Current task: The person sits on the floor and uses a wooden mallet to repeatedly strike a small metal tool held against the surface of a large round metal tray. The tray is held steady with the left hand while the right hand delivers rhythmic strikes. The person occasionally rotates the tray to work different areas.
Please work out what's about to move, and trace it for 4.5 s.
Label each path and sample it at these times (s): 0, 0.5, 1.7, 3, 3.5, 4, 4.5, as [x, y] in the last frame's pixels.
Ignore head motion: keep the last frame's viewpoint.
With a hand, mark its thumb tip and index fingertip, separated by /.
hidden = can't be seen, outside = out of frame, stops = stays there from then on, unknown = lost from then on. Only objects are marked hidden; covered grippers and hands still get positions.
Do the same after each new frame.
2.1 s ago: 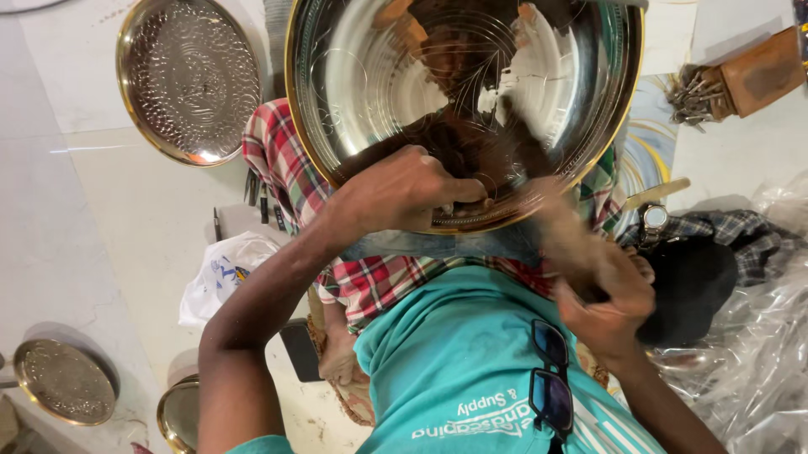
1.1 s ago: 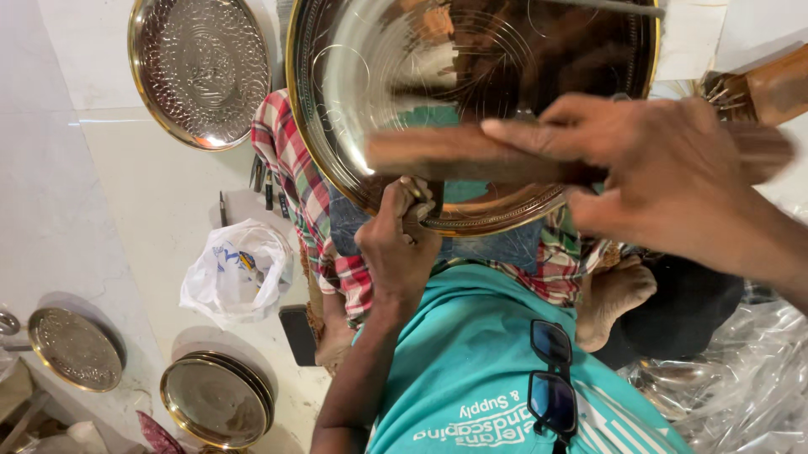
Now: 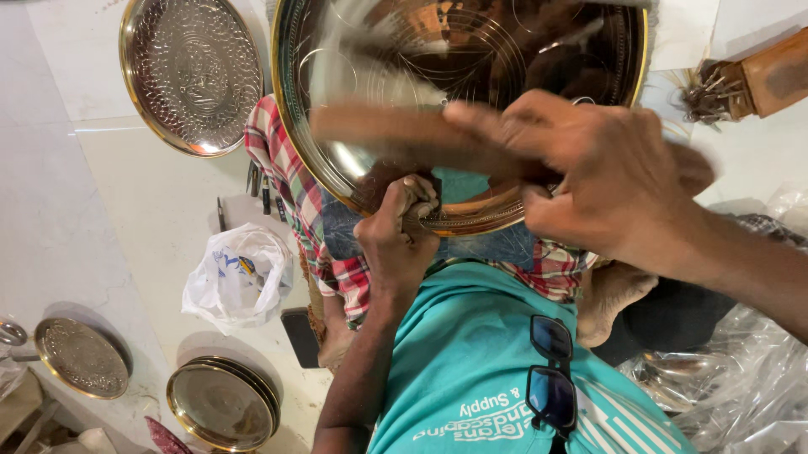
wooden mallet stick: [511, 148] [486, 151] [593, 215] [601, 258] [590, 190] [601, 169] [557, 148]
small metal chisel: [418, 190] [398, 184] [454, 212] [497, 204] [448, 185] [439, 204] [446, 162]
left hand: [419, 217]/[417, 190] [395, 189]/[397, 176] [441, 220]/[470, 185] [450, 195]/[494, 189] [431, 216]/[447, 178] [425, 211]/[425, 183] [435, 163]/[442, 146]
right hand: [546, 189]/[457, 139] [508, 191]/[437, 108] [598, 246]/[594, 181] [577, 283]/[599, 251] [591, 222]/[559, 158] [593, 200]/[516, 135] [576, 200]/[572, 103]

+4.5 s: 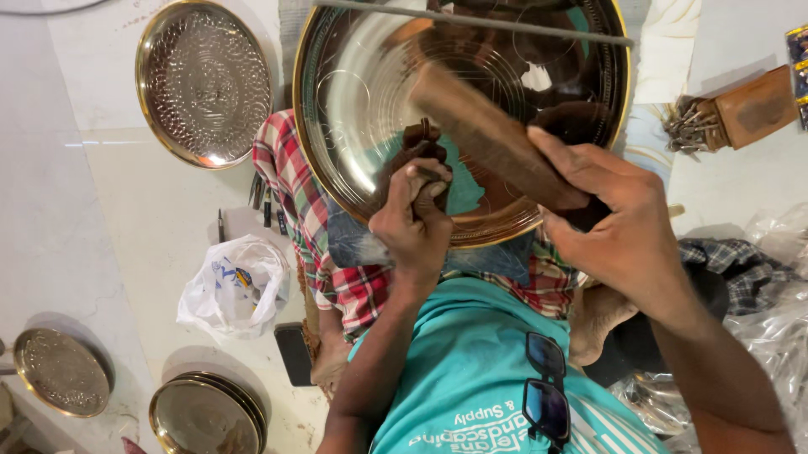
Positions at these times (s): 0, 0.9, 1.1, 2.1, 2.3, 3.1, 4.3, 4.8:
wooden mallet stick: [524, 161] [601, 173] [575, 149] [563, 215] [554, 189] [609, 148] [544, 208] [570, 197]
small metal chisel: [429, 174] [437, 181] [447, 166] [431, 155] [440, 157] [419, 190] [453, 158] [445, 161]
left hand: [419, 175]/[425, 160] [430, 191]/[442, 158] [430, 192]/[447, 158] [420, 167]/[440, 139] [423, 184]/[442, 147] [429, 195]/[418, 170] [420, 181]/[445, 154] [422, 183]/[448, 155]
right hand: [543, 208]/[535, 122] [593, 205]/[544, 129] [595, 210]/[597, 119] [561, 256]/[587, 200] [563, 235]/[574, 170] [572, 192]/[493, 134] [552, 252]/[564, 189] [582, 228]/[590, 176]

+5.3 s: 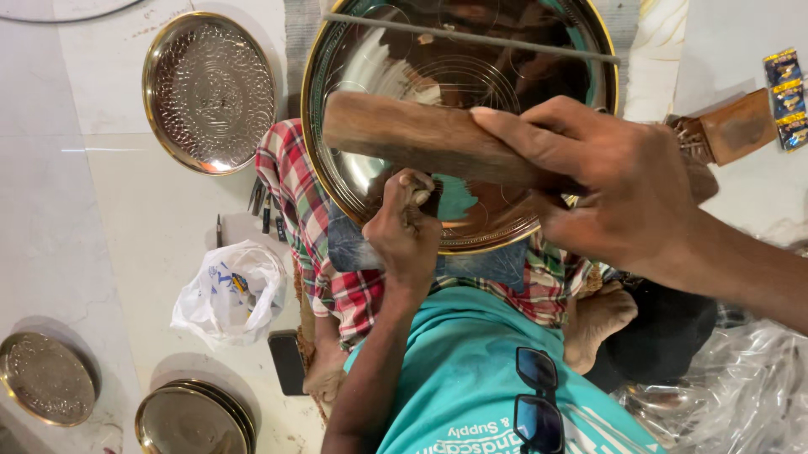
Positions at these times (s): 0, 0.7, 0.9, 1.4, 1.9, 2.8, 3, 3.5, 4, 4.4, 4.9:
wooden mallet stick: [511, 149] [544, 165] [543, 197] [563, 257] [594, 247] [572, 177] [535, 170] [570, 203] [570, 240] [543, 277] [659, 207]
small metal chisel: [417, 187] [437, 179] [457, 176] [472, 193] [462, 186] [421, 203] [426, 190] [428, 203] [469, 193] [484, 209] [329, 164]
left hand: [419, 212]/[407, 175] [422, 203]/[437, 176] [424, 200]/[448, 171] [431, 191]/[472, 181] [435, 196]/[455, 180] [424, 212]/[419, 179] [421, 206]/[427, 179] [427, 211]/[432, 185] [437, 201]/[471, 185] [443, 192]/[491, 197] [338, 155]/[329, 150]
right hand: [543, 195]/[473, 134] [560, 220]/[554, 146] [563, 243]/[556, 178] [557, 291]/[577, 247] [563, 273]/[584, 237] [567, 217]/[489, 155] [546, 211]/[497, 136] [568, 231]/[523, 168] [556, 278]/[577, 226] [544, 300]/[569, 274] [594, 210]/[617, 202]

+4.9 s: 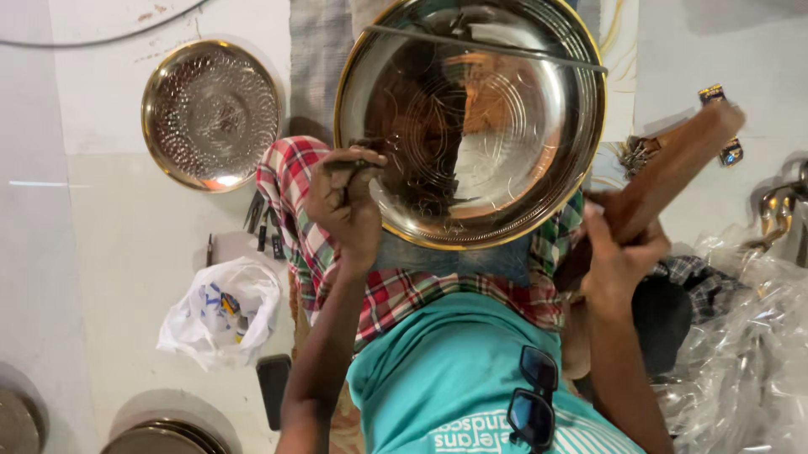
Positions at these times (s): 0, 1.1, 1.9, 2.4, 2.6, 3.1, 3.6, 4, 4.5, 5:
wooden mallet stick: [644, 199] [561, 175] [502, 172] [587, 258] [567, 270] [598, 256] [513, 173] [580, 231] [581, 243] [553, 198]
small metal chisel: [353, 164] [439, 202] [452, 211] [503, 218] [512, 218] [503, 217] [424, 210] [500, 187] [505, 202] [488, 189]
large round gold-rimmed metal tray: [470, 120] [474, 101] stops
left hand: [361, 156]/[355, 150] [444, 226]/[437, 190] [452, 232]/[458, 202] [466, 213]/[506, 205] [460, 212]/[507, 212] [466, 217]/[501, 201] [436, 215]/[429, 199] [469, 204]/[502, 178] [474, 195]/[525, 197] [457, 209]/[486, 180]
right hand: [588, 206]/[607, 199] [582, 234]/[598, 174] [549, 214]/[518, 144] [567, 293]/[589, 257] [560, 308]/[588, 272] [577, 290]/[596, 260] [566, 213]/[509, 160] [551, 277]/[581, 231] [555, 283]/[584, 245] [573, 256]/[579, 194]

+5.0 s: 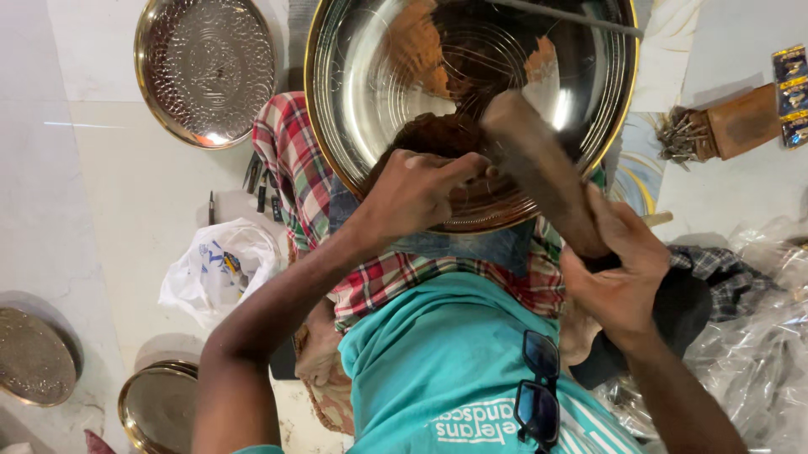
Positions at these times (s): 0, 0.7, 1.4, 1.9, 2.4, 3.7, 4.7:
wooden mallet stick: [555, 187] [513, 163] [486, 161] [517, 162] [492, 154] [584, 267] [548, 187]
small metal chisel: [486, 170] [446, 185] [425, 186] [422, 214] [436, 186] [490, 189] [462, 177]
left hand: [452, 189]/[485, 161] [443, 205]/[454, 168] [427, 205]/[424, 173] [431, 211]/[426, 181] [436, 208]/[440, 185] [450, 193]/[493, 184] [433, 207]/[456, 176]
right hand: [569, 252]/[585, 187] [552, 207]/[510, 136] [528, 208]/[484, 132] [507, 201]/[433, 143] [554, 206]/[479, 138] [555, 299]/[587, 267] [580, 242]/[577, 169]

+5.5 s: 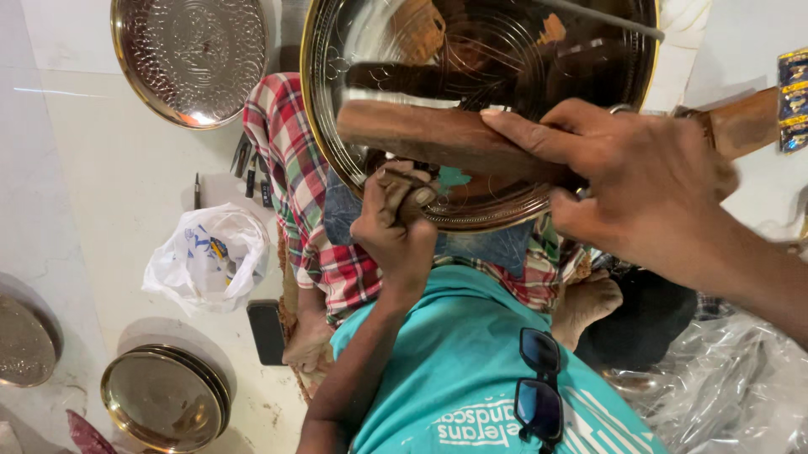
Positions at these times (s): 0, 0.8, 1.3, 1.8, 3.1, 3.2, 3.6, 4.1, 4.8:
wooden mallet stick: [530, 149] [547, 160] [493, 151] [546, 189] [588, 260] [594, 261] [543, 223] [556, 200] [556, 232]
small metal chisel: [407, 179] [427, 213] [449, 179] [472, 181] [508, 196] [511, 197] [502, 186] [472, 146] [496, 182]
left hand: [418, 196]/[412, 171] [434, 204]/[431, 173] [440, 205]/[449, 180] [449, 202]/[464, 181] [459, 184]/[512, 194] [458, 180]/[509, 193] [461, 184]/[514, 181] [437, 178]/[472, 151] [452, 175]/[502, 178]
right hand: [562, 190]/[492, 113] [532, 192]/[457, 142] [566, 200]/[506, 139] [573, 244]/[571, 176] [546, 280]/[588, 250] [548, 277]/[581, 252] [541, 255]/[577, 226] [551, 253]/[584, 197] [552, 272]/[594, 237]

